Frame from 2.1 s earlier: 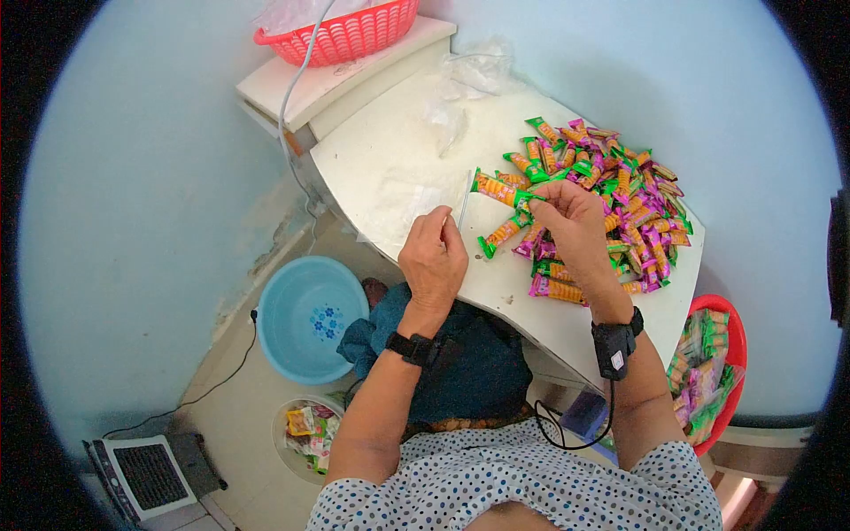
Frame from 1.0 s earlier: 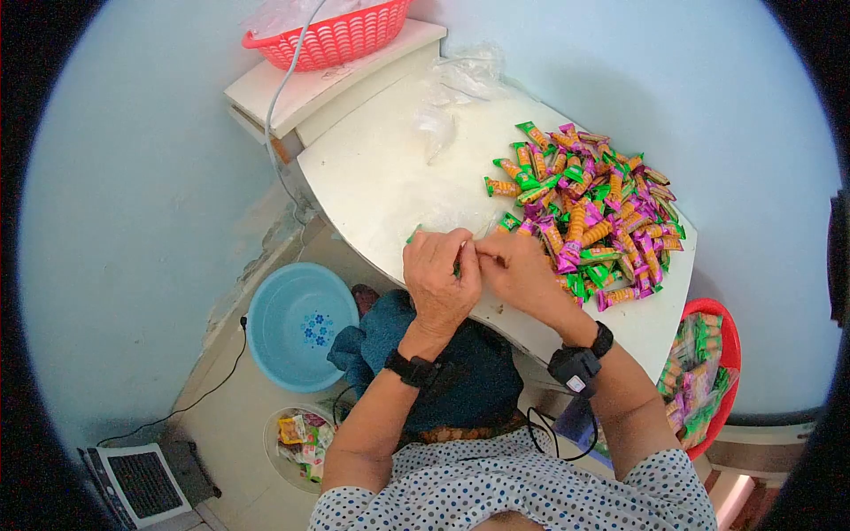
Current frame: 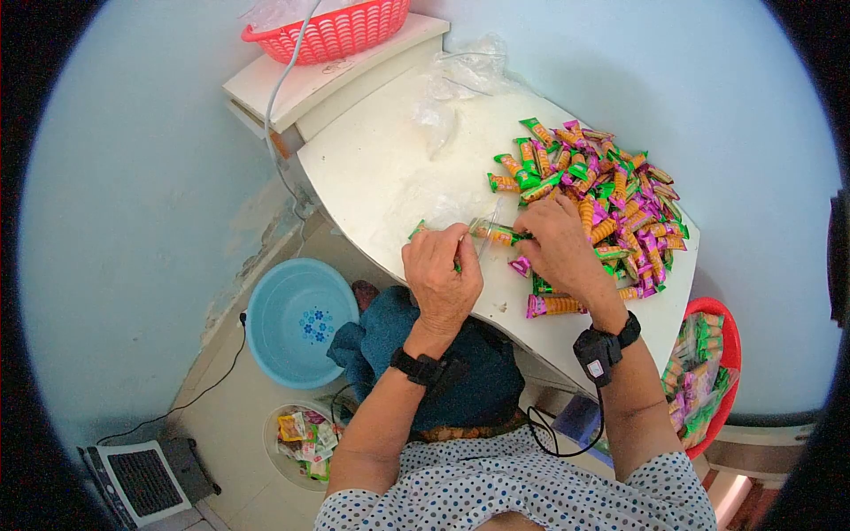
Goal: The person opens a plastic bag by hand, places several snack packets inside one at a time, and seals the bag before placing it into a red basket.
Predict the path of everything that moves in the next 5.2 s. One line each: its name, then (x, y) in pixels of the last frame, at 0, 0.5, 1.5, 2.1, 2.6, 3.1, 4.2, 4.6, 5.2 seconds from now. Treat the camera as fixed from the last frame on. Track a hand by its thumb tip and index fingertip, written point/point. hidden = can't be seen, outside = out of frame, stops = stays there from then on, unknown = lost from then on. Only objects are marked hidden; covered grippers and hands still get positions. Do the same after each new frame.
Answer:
clear plastic zip bag: (446, 210) (441, 210) (431, 208) (433, 207) (436, 212) (433, 213) (429, 215) (429, 211) (436, 210)
green snack packet: (420, 232) (420, 232) (398, 241) (403, 244) stops
green snack packet: (497, 234) (506, 232) (393, 228) (404, 227) (418, 228) (413, 230) (398, 236) (398, 237) (413, 228)
green snack packet: (515, 169) (515, 169) (515, 169) (515, 169) (515, 169) (513, 166) (507, 244) (478, 230) (430, 215)
right hand: (520, 243)/(520, 232) (539, 247)/(539, 236) (472, 251)/(466, 242) (472, 255)/(468, 246) (490, 232)/(488, 219) (518, 195)/(521, 166) (534, 246)/(530, 247) (499, 232)/(495, 235) (483, 229)/(487, 231)

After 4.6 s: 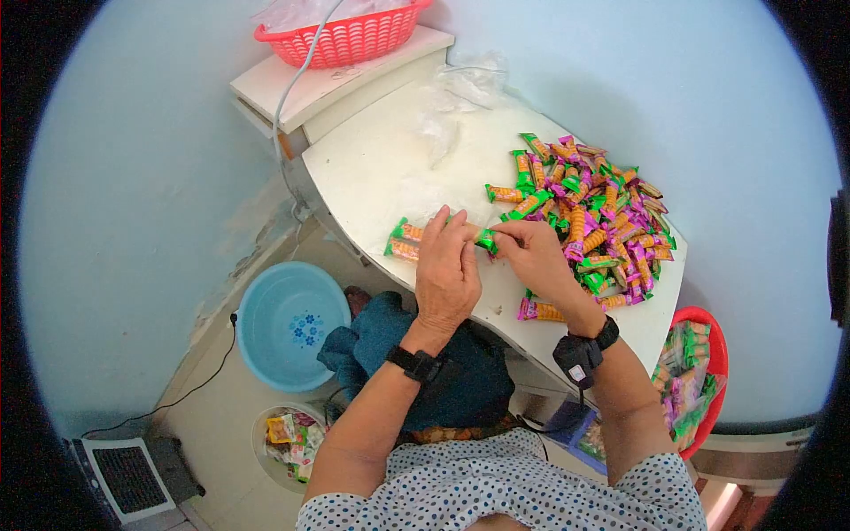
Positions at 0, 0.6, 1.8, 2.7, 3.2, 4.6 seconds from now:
clear plastic zip bag: (432, 215) (438, 215) (439, 219) (439, 218) (439, 220) (446, 223)
green snack packet: (475, 236) (432, 220) (431, 219) stops
green snack packet: (527, 206) (527, 206) (526, 243) (477, 218) (478, 224) (470, 219)
right hand: (497, 237)/(492, 241) (482, 235)/(485, 237) (563, 241)/(571, 255) (501, 218)/(508, 229) (500, 230)/(505, 237) (491, 244)/(480, 194)

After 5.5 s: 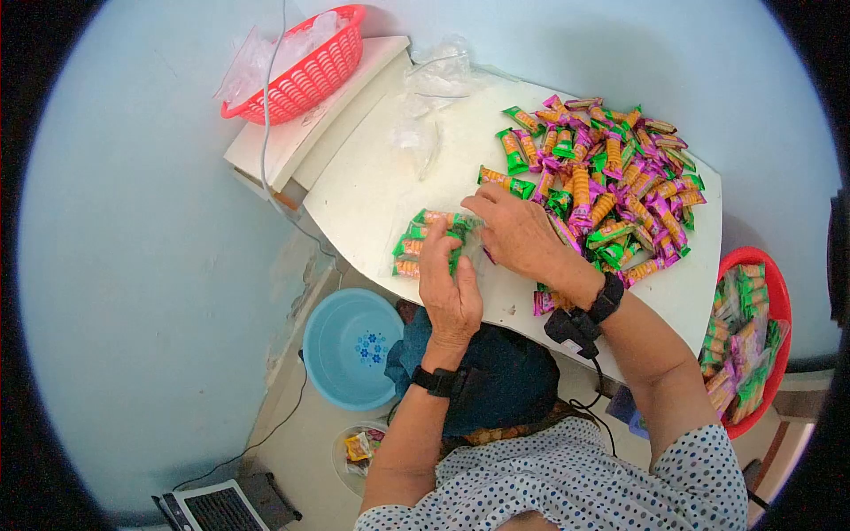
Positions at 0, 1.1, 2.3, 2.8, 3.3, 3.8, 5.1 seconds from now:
clear plastic zip bag: (438, 240) (441, 243) (428, 252) (422, 258) (421, 253) (425, 248) (424, 255)
green snack packet: (408, 267) (409, 269) (414, 273) (403, 275) (385, 274) (390, 270) hidden
green snack packet: (412, 247) (415, 249) (418, 255) (409, 258) (397, 259) (400, 256) hidden
green snack packet: (418, 232) (422, 234) (425, 240) (420, 247) (410, 249) (413, 245) hidden
green snack packet: (444, 219) (437, 217) (428, 225) (424, 232) (416, 234) (421, 231) (426, 231)
green snack packet: (502, 181) (498, 176) (520, 258) (467, 266) (455, 263) (414, 256) (406, 264)
left hand: (462, 257)/(456, 240) (481, 263)/(472, 251) (471, 281)/(466, 283) (466, 288)/(459, 286) (457, 290)/(449, 286) stops
right hand: (483, 223)/(475, 210) (521, 198)/(520, 192) (544, 269)/(543, 250) (484, 277)/(485, 258) (468, 272)/(453, 260) (445, 261)/(436, 257) (570, 291)/(575, 268)

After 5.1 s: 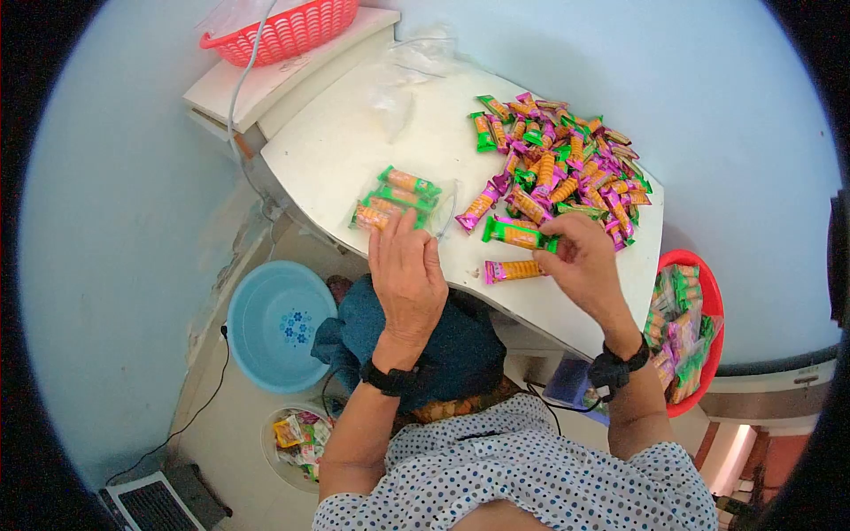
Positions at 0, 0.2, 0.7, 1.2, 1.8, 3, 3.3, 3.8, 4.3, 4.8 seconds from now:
green snack packet: (519, 235) (473, 225) (431, 202) (394, 200) (399, 195) (407, 196) (405, 193) hidden hidden hidden
green snack packet: (580, 210) (580, 210) (580, 210) (580, 210) (580, 210) (572, 208) (470, 222) (416, 196) (408, 191) (418, 191)
left hand: (429, 241)/(424, 234) (429, 241)/(424, 234) (426, 239)/(421, 232) (429, 241)/(428, 234) (430, 244)/(413, 201) (429, 237)/(420, 207) stops
right hand: (540, 255)/(546, 233) (491, 242)/(499, 221) (452, 215)/(455, 201) (429, 214)/(418, 197) (424, 216)/(411, 204) (582, 228)/(580, 215) (489, 233)/(481, 223) (439, 204)/(436, 205) (430, 207)/(429, 199) (486, 217)/(489, 206)

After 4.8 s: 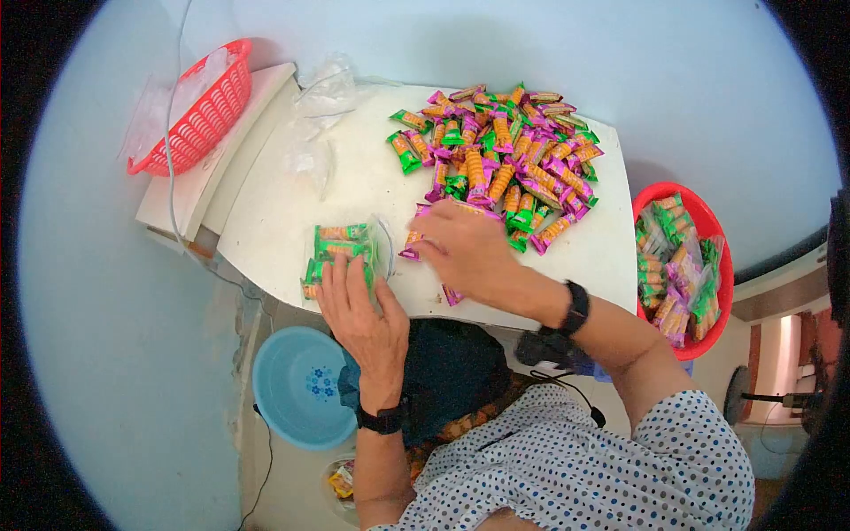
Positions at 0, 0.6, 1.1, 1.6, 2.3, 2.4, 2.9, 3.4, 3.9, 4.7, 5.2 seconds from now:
clear plastic zip bag: (348, 255) (342, 255) (340, 253) (344, 256) (345, 258) (345, 258) (347, 257) (347, 264) (348, 272) (429, 407) (428, 401)
green snack packet: (312, 291) (311, 291) (308, 292) (309, 292) (312, 291) (313, 291) (315, 292) (321, 294) (332, 297) hidden hidden
green snack packet: (522, 219) (519, 225) (470, 238) (400, 248) (352, 242) (352, 241) (346, 236) (347, 239) (349, 243) hidden hidden
left hand: (378, 282)/(355, 256) (381, 264)/(358, 236) (373, 260)/(362, 246) (376, 265)/(363, 242) (385, 270)/(370, 240) (386, 270)/(370, 239) (401, 278)/(364, 241) (390, 296)/(356, 266) (397, 309)/(375, 289) (399, 434)/(399, 415) (387, 429)/(384, 418)
right hand: (417, 248)/(417, 236) (524, 227)/(528, 207) (498, 226)/(490, 222) (419, 236)/(412, 238) (388, 247)/(392, 221) (386, 244)/(392, 223) (381, 240)/(387, 222) (393, 221)/(398, 214) (396, 224)/(395, 216) (465, 367)/(459, 366) (461, 366)/(461, 361)

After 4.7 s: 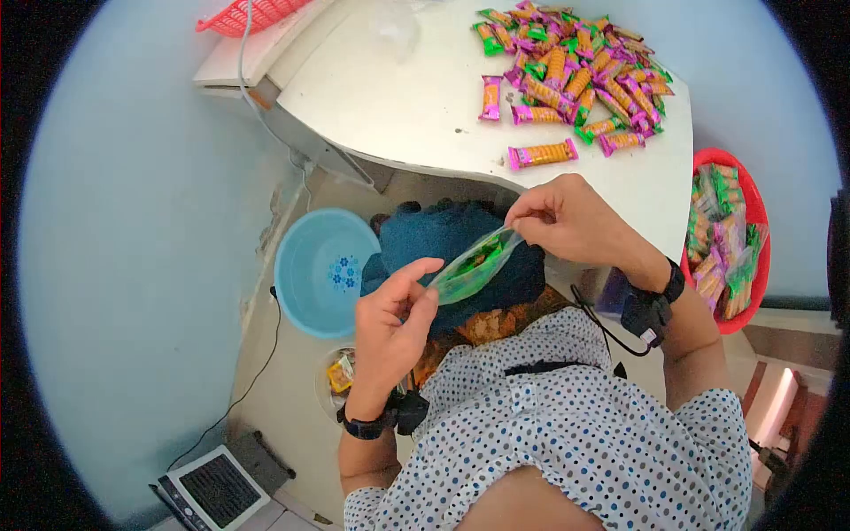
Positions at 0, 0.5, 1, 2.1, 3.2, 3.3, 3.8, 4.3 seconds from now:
clear plastic zip bag: (473, 265) (474, 258) (486, 248) (479, 256) (466, 264) (466, 265) (455, 268) (471, 262)
left hand: (432, 293)/(438, 269) (419, 283)/(418, 271) (472, 258)/(465, 233) (465, 257)/(463, 255) (436, 280)/(427, 281) (436, 287)/(425, 283) (414, 276)/(396, 259) (455, 263)/(448, 261)
right hand: (522, 228)/(515, 228) (518, 226)/(519, 221) (507, 226)/(512, 221) (495, 243)/(496, 237) (499, 241)/(498, 240) (497, 240)/(498, 239) (492, 235)/(495, 234) (484, 243)/(485, 238)

